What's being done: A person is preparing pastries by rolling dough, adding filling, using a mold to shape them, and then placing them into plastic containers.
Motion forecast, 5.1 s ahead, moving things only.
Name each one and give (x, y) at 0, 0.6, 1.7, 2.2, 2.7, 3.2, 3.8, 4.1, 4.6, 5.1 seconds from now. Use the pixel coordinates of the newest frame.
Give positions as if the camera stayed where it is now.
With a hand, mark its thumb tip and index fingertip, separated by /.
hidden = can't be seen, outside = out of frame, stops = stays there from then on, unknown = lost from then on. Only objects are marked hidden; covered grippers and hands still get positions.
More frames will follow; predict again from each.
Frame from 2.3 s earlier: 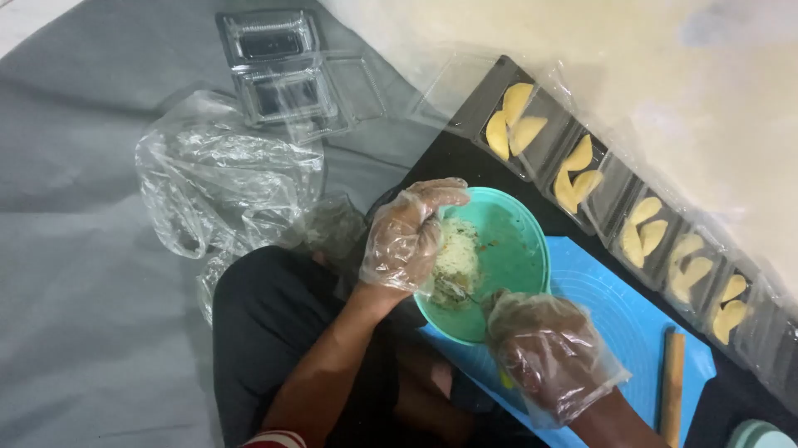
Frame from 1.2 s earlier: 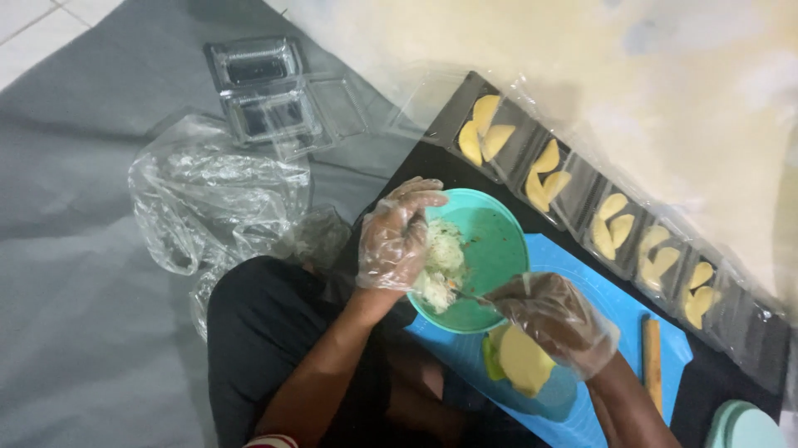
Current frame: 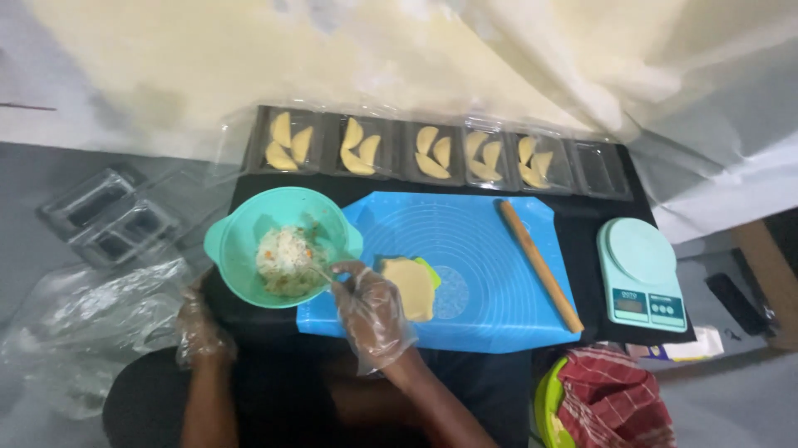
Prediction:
metal spoon: (319, 270) (314, 273) (316, 274) (315, 276) (314, 274) (312, 272) (312, 273) (314, 260) (328, 246) (336, 230)
left hand: (188, 268)/(218, 259) (181, 288)/(206, 273) (183, 287)/(208, 278) (186, 285)/(209, 272) (187, 285)/(211, 269) (184, 280)/(205, 266) (183, 285)/(207, 270) (193, 252)/(206, 262) (194, 280)/(222, 266) (180, 275)/(157, 261)
right hand: (338, 282)/(334, 265) (324, 289)/(323, 268) (329, 292)/(323, 276) (326, 295)/(322, 277) (327, 293)/(323, 278) (322, 288)/(319, 273) (325, 289)/(321, 274) (326, 275)/(318, 264) (351, 265)/(339, 253) (357, 248)/(356, 240)

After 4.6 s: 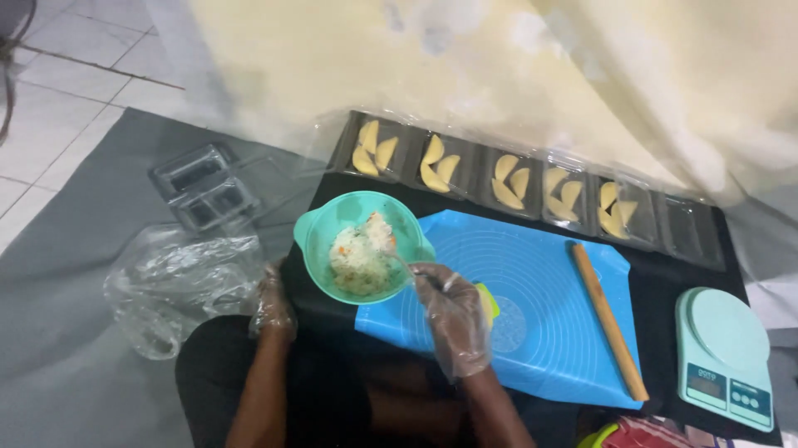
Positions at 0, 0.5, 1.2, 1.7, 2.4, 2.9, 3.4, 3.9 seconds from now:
metal spoon: (400, 260) (413, 246) (420, 252) (412, 261) (406, 263) (398, 271) stops
left hand: (266, 266)/(290, 258) (256, 259)/(239, 243) (381, 340)/(374, 314) (380, 340)/(371, 308) (380, 357)/(375, 324) (380, 368)/(376, 333) stops
right hand: (419, 283)/(409, 269) (428, 268)/(429, 260) (447, 270)/(442, 269) (432, 278)/(428, 275) (427, 288)/(423, 284) (416, 288)/(413, 282) (416, 288)/(412, 286) (413, 284)/(408, 280)

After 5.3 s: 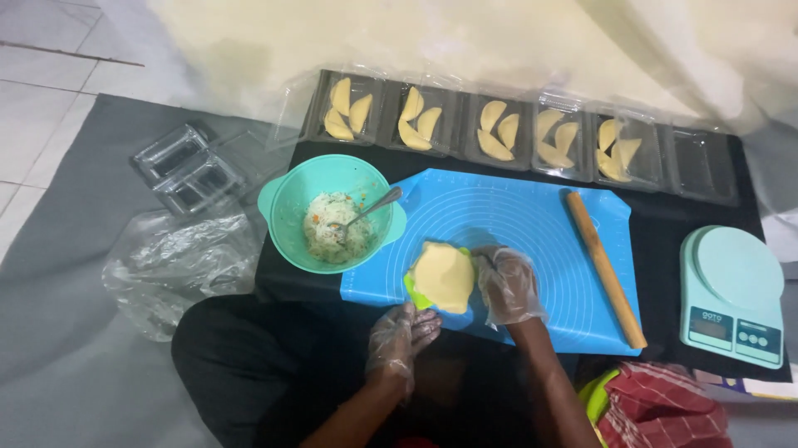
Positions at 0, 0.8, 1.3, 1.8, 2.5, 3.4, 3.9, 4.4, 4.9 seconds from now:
lime green pastry mold: (439, 277) (424, 289) (439, 296) (467, 304) (467, 306) (469, 295) (482, 286) (484, 246) (483, 256)
pale yellow pastry dough wrapper: (444, 276) (424, 288) (442, 295) (470, 302) (468, 304) (443, 287) (454, 274) (463, 251) (467, 264)
left hand: (407, 307)/(416, 308) (412, 322)/(416, 316) (430, 334)/(434, 321) (435, 300)/(454, 302) (443, 311)/(447, 306) (447, 306)/(451, 288) (471, 295)/(472, 278) (487, 247)/(477, 241) (501, 258)/(474, 241)
right hand: (476, 257)/(471, 249) (456, 266)/(450, 261) (471, 278)/(463, 273) (493, 262)/(481, 261) (487, 288)/(487, 274) (464, 337)/(475, 348) (501, 289)/(486, 278) (524, 216)/(502, 233) (512, 238)/(515, 241)

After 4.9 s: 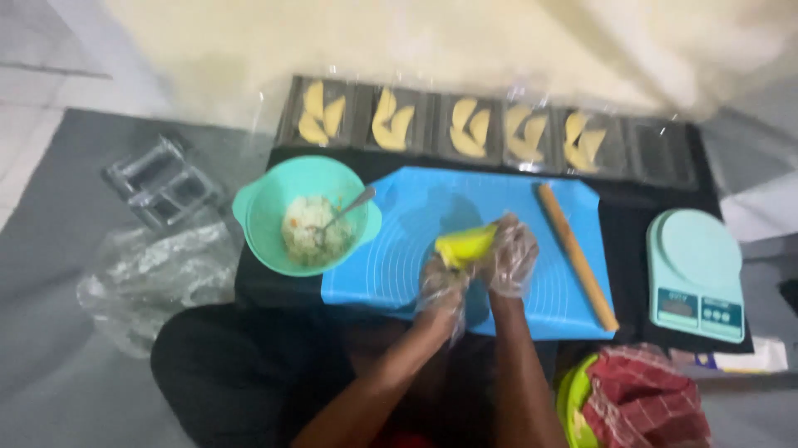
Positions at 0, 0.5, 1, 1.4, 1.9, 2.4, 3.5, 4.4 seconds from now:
lime green pastry mold: (466, 246) (475, 254) (478, 271) (475, 266) (476, 274) (478, 269) (505, 249) (495, 240)
pale yellow pastry dough wrapper: (449, 255) hidden hidden hidden hidden hidden (506, 228) (497, 237)
left hand: (484, 248)/(457, 231) (486, 279)/(475, 248) (494, 270)/(471, 253) (492, 264)/(467, 244) (496, 268)/(477, 250) (491, 267)/(477, 253) (502, 257)/(480, 234) (502, 263)/(485, 248)
right hand: (494, 227)/(497, 229) (493, 232)/(489, 244) (495, 245)/(497, 224) (497, 227)/(494, 260) (461, 272)/(482, 232) (494, 237)/(497, 255) (500, 258)/(520, 241) (536, 215)/(536, 227)

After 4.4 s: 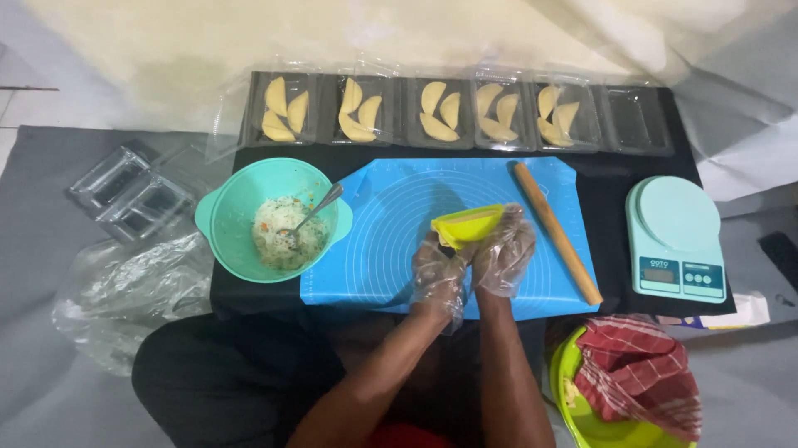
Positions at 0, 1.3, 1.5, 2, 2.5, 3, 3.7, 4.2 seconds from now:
lime green pastry mold: (470, 227) (470, 253) (469, 252) (463, 249) (459, 254) (459, 269) (444, 296) (442, 302)
left hand: (479, 249)/(462, 236) (493, 251)/(475, 232) (473, 241)/(455, 225) (467, 232)/(450, 220) (468, 244)/(452, 232) (470, 258)/(460, 255) (453, 293)/(449, 267) (454, 297)/(450, 276)
right hand: (507, 197)/(509, 210) (501, 225)/(472, 239) (525, 225)/(491, 213) (499, 223)/(487, 261) (481, 223)/(480, 233) (475, 246)/(481, 246) (468, 293)/(464, 250) (459, 291)/(460, 280)

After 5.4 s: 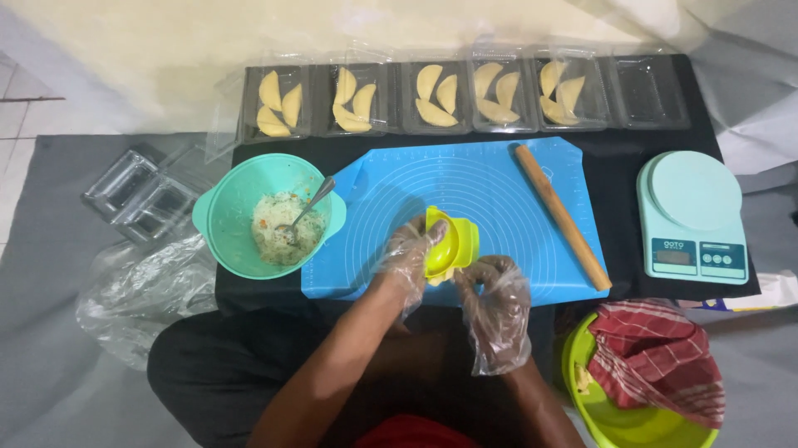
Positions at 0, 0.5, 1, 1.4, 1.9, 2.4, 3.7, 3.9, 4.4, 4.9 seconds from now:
lime green pastry mold: (451, 244) (451, 234) (431, 223) (418, 219) (427, 235) (474, 268) (447, 247) (442, 248) (451, 245) (457, 242)
small scrap of dough: (443, 276) (463, 263) (482, 267) hidden hidden hidden hidden hidden hidden hidden
left hand: (446, 220)/(433, 213) (440, 213)/(426, 216) (415, 202)/(406, 210) (406, 194)/(395, 197) (422, 211)/(416, 208) (489, 242)/(479, 240) (402, 225)/(428, 238) (397, 227)/(424, 242) (415, 228)/(422, 241) (426, 222)/(431, 237)
right hand: (454, 271)/(461, 278) (445, 274)/(469, 249) (475, 267)/(482, 261) (455, 278)/(458, 265) (597, 325)/(597, 313) (569, 337)/(566, 293) (468, 228)/(469, 217) (478, 219)/(481, 203) (457, 233)/(463, 218) (450, 240)/(454, 230)

